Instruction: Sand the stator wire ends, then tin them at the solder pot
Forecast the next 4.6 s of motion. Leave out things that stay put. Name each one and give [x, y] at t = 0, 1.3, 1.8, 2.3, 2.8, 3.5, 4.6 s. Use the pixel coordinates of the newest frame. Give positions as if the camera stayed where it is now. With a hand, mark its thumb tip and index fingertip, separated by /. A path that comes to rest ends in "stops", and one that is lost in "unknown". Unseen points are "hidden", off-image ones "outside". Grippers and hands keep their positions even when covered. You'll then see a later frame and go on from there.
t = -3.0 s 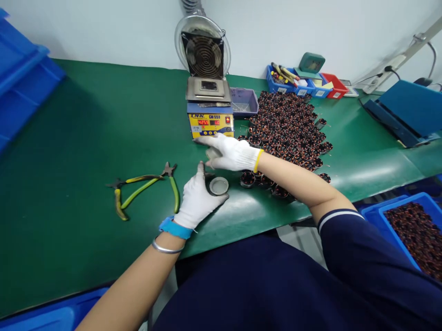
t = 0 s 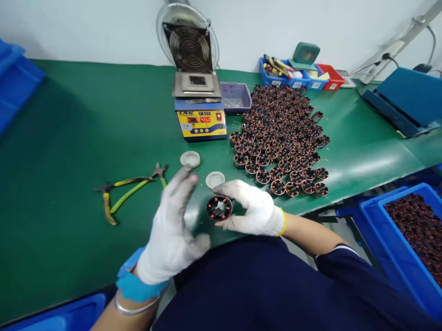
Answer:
black copper-wound stator: [220, 208] [222, 174] [222, 168] [215, 141] [194, 79] [176, 146] [211, 165]
right hand: [213, 230]/[209, 192] [226, 182]/[217, 171] [224, 174]/[212, 160] [218, 144]/[208, 137] [195, 88]/[186, 60] [180, 147]/[156, 143] [206, 171]/[198, 157]

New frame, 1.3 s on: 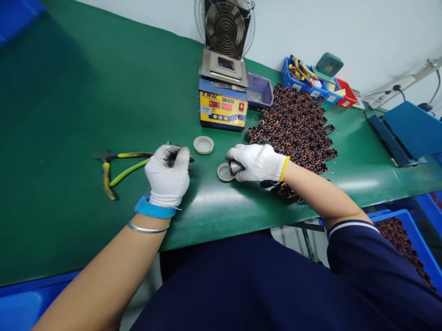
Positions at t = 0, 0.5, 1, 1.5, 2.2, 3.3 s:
black copper-wound stator: [235, 166] [237, 160] [237, 131] [230, 60] [204, 128] [232, 155]
left hand: [185, 148]/[182, 156] [185, 147]/[182, 156] [181, 148]/[179, 155] [187, 149]/[181, 148] [190, 146]/[193, 164] [199, 147]/[204, 169]
right hand: [239, 175]/[230, 162] [239, 167]/[228, 150] [241, 135]/[230, 125] [229, 71]/[227, 39] [209, 130]/[184, 120] [227, 161]/[219, 144]

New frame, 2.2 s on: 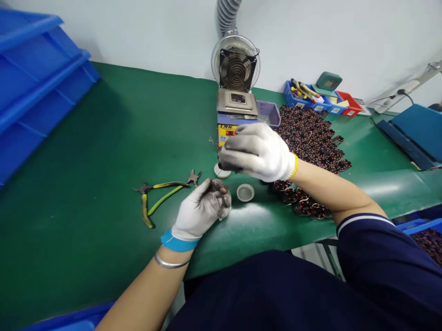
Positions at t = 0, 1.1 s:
black copper-wound stator: [227, 160] [251, 180]
left hand: [216, 177]/[219, 192] [225, 178]/[227, 195]
right hand: [231, 162]/[210, 156] [248, 186]/[239, 171]

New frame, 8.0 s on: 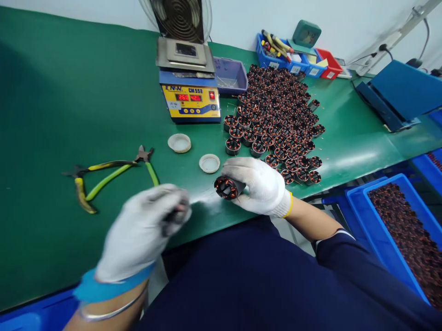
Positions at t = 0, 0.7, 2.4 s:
black copper-wound stator: [229, 187] [224, 154] hidden
left hand: [195, 189]/[183, 205] [168, 161]/[164, 167] [176, 165]/[175, 162]
right hand: [232, 189]/[213, 171] [231, 162]/[222, 149] unknown

